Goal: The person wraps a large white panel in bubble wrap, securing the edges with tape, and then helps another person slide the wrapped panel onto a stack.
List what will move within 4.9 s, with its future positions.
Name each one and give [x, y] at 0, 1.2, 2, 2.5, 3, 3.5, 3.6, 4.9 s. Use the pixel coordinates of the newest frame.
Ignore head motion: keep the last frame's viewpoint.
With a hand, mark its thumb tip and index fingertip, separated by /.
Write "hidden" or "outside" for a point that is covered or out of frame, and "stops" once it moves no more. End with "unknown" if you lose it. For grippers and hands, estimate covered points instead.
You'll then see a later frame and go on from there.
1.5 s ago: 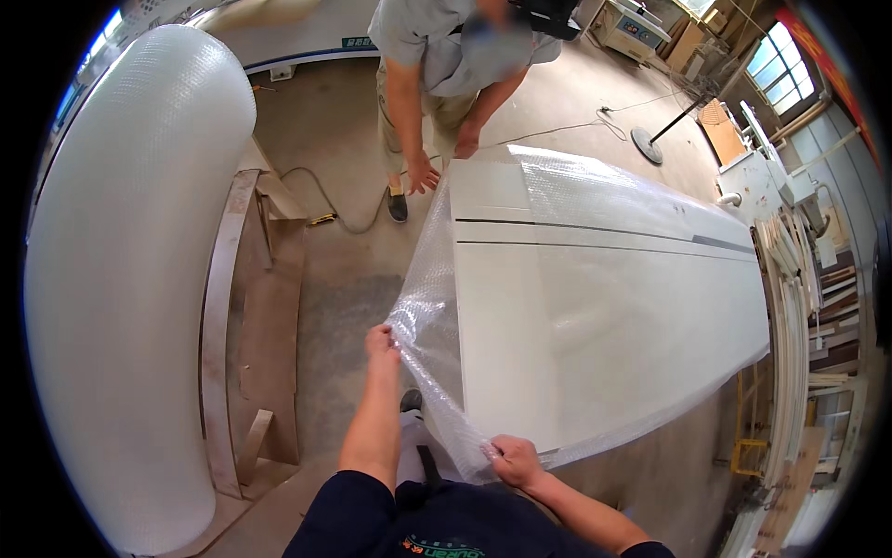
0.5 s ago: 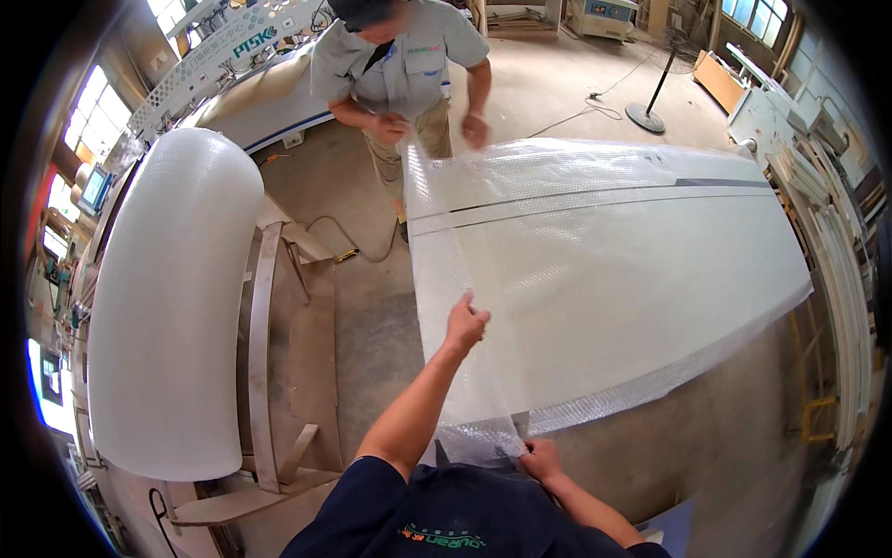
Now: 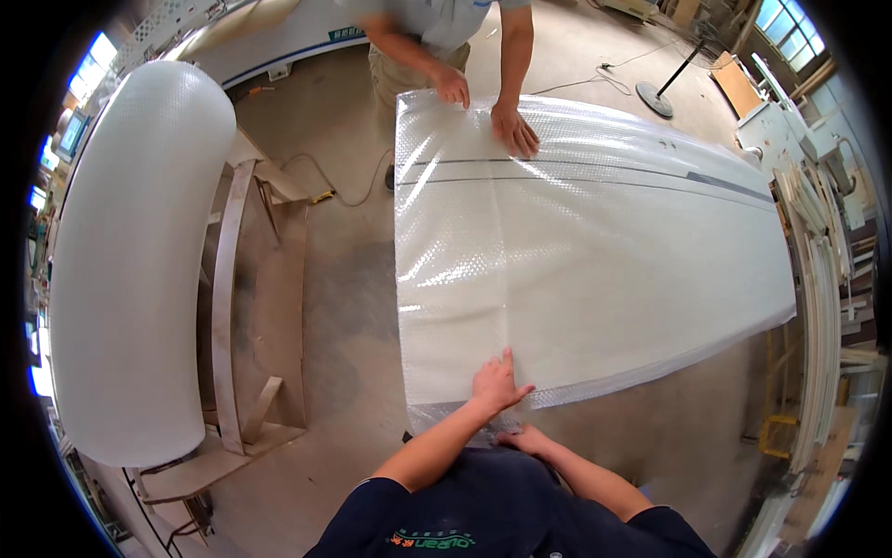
bubble wrap sheet: [571, 258] [571, 263] [533, 285] [527, 295] [529, 295] [541, 285] [542, 286] [570, 275]
left hand: [532, 389]/[504, 351] [512, 380]/[505, 362] [434, 401]/[435, 395] [435, 403]/[432, 395] [449, 401]/[444, 396] [447, 399]/[447, 404] [445, 399]/[444, 402] [449, 390]/[435, 377]
right hand: [499, 439]/[503, 440] [522, 367]/[497, 341] [510, 373]/[504, 336] [509, 379]/[504, 332] [507, 381]/[503, 334] [504, 383]/[501, 338] [504, 391]/[499, 346] [490, 370]/[498, 367]

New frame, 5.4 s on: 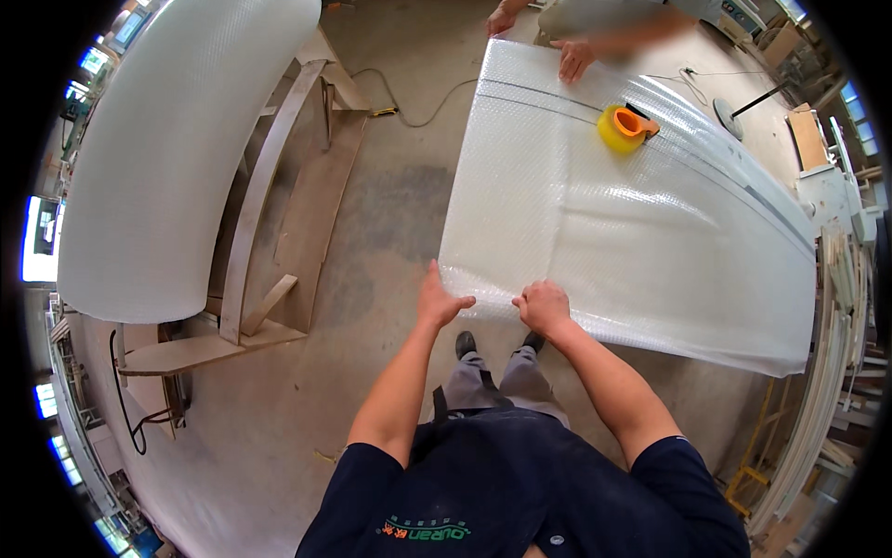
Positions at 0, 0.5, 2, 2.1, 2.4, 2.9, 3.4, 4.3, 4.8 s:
bubble wrap sheet: [627, 216] [624, 219] [654, 214] [652, 214] [653, 217] [651, 216] [652, 216] [622, 211] [596, 212]
right hand: [517, 305]/[528, 301] [519, 298]/[519, 288] [517, 298]/[540, 289] [515, 297]/[537, 288] [515, 298]/[538, 288] [516, 297]/[537, 287] [517, 299]/[538, 285] [525, 299]/[549, 292] [539, 298]/[562, 290]

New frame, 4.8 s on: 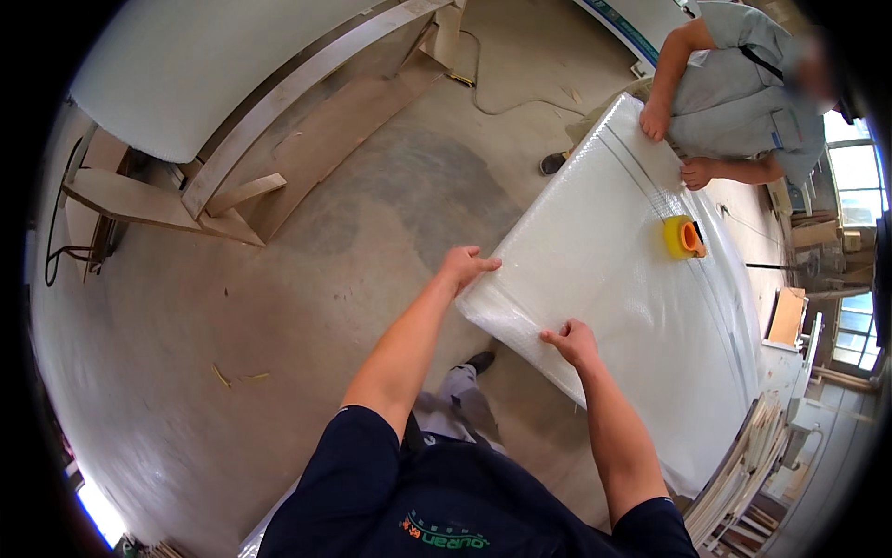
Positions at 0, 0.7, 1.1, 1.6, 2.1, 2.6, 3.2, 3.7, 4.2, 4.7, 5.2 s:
bubble wrap sheet: [634, 293] [653, 307] [656, 317] [657, 317] [649, 315] [650, 313] [651, 316] [652, 315] [651, 314] [650, 317] [645, 319]
left hand: [499, 264]/[481, 253] [484, 269]/[459, 241] [483, 306]/[469, 279] [476, 304]/[462, 281] [461, 281]/[455, 281] [473, 285]/[465, 285] [485, 317]/[458, 284] [484, 317]/[456, 281] [482, 316]/[456, 281] [483, 318]/[457, 283] [487, 319]/[463, 285]
right hand: [542, 337]/[565, 339] [532, 332]/[552, 336] [527, 332]/[547, 334] [526, 333]/[545, 334] [527, 334]/[548, 337] [531, 336]/[552, 339] stops

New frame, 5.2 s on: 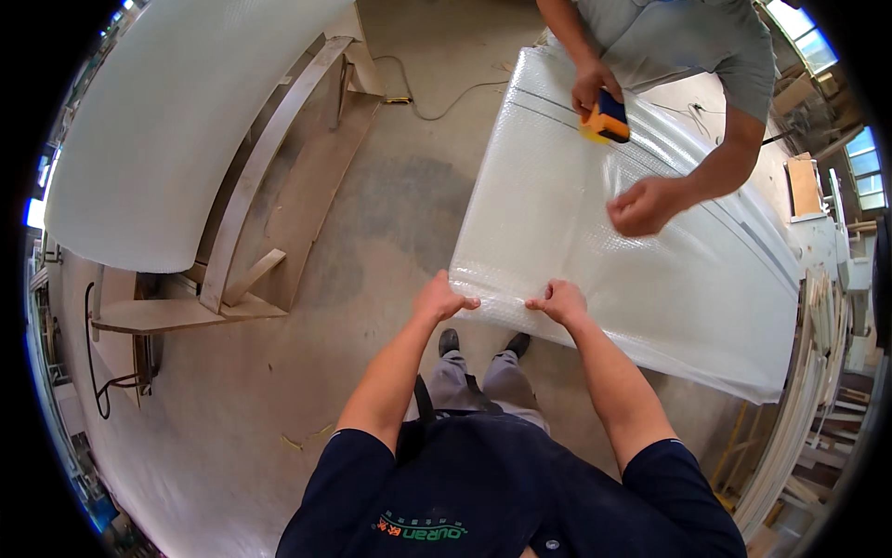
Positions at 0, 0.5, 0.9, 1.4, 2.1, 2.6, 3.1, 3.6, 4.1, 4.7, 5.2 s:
bubble wrap sheet: [630, 244] [640, 262] [641, 243] [615, 222] [638, 232] [639, 232] [640, 230] [631, 222] [620, 223] [652, 234] [649, 251]
left hand: [476, 302]/[447, 281] [464, 279]/[456, 276] [461, 279]/[454, 276] [456, 278]/[453, 278] [487, 319]/[486, 287] [483, 317]/[481, 286] unknown
right hand: [528, 306]/[552, 303] [555, 290]/[553, 290] [537, 292]/[547, 271] [532, 304]/[556, 301] [527, 306]/[549, 301] [521, 304]/[543, 299] [517, 296]/[538, 290] [519, 294]/[541, 288] [518, 289]/[539, 284] [611, 354]/[616, 335] [643, 354]/[645, 350]

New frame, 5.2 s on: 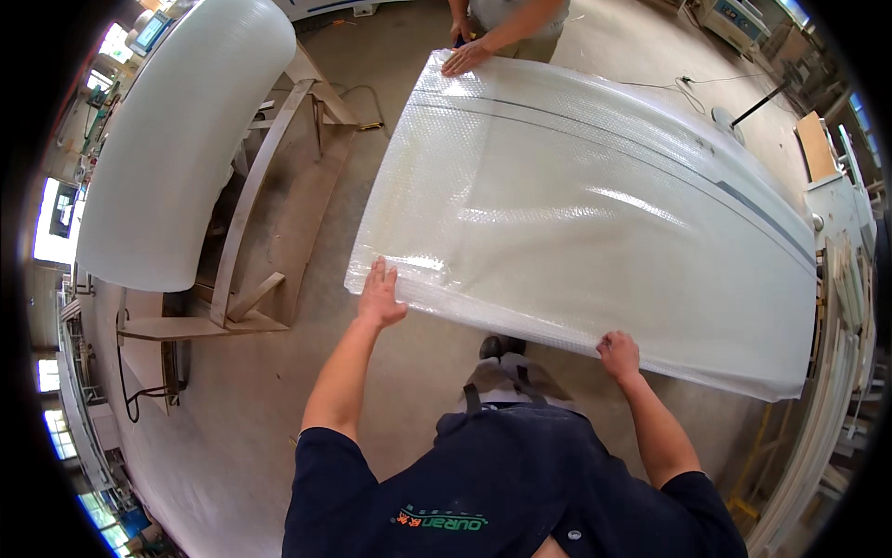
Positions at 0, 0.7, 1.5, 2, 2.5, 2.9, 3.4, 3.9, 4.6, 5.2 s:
bubble wrap sheet: [585, 230] [615, 243] [624, 252] [617, 243] [620, 244] [625, 244] [619, 239] [625, 229] [599, 229] [592, 242]
left hand: [403, 305]/[388, 269] [519, 348]/[522, 322] [549, 374]/[557, 359] [551, 365]/[555, 357] [559, 358]/[556, 349] [533, 334]/[525, 333] [529, 331]/[518, 323] [507, 315]/[494, 314] [507, 312]/[497, 304] [476, 299]/[452, 299]
right hand: [600, 349]/[604, 345] [599, 351]/[600, 345] [623, 379]/[617, 370] [635, 371]/[628, 367] [634, 351]/[630, 352] [635, 346]/[633, 347] [635, 339]/[637, 339] [618, 346]/[620, 342] [622, 335]/[627, 332] [627, 335]/[632, 334]

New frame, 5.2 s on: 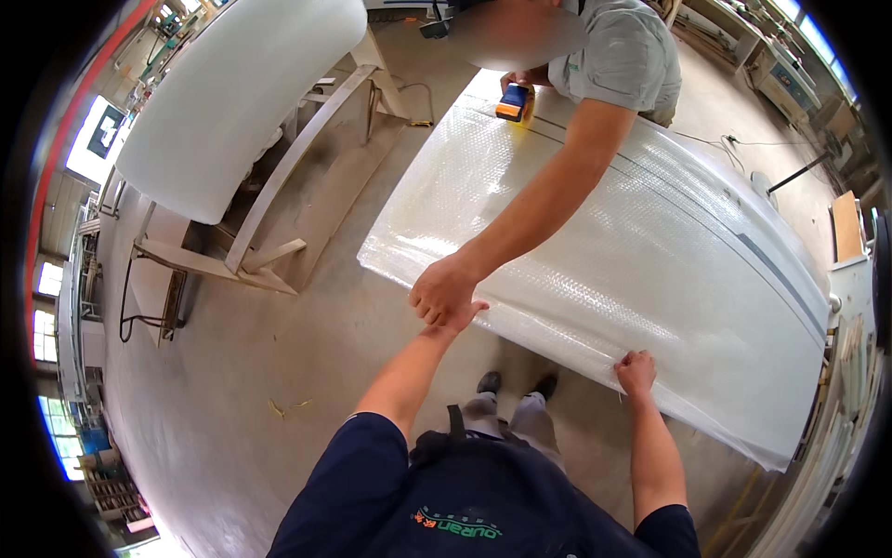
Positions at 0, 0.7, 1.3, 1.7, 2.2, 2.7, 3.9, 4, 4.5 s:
bubble wrap sheet: [606, 265] [603, 264] [606, 254] [606, 254] [606, 251] [609, 240] [615, 241] [616, 241] [659, 273]
left hand: [483, 294]/[459, 288] [541, 351]/[517, 319] [539, 350]/[518, 318] [536, 350]/[518, 319] [534, 352]/[518, 320] [488, 310]/[471, 274] unknown

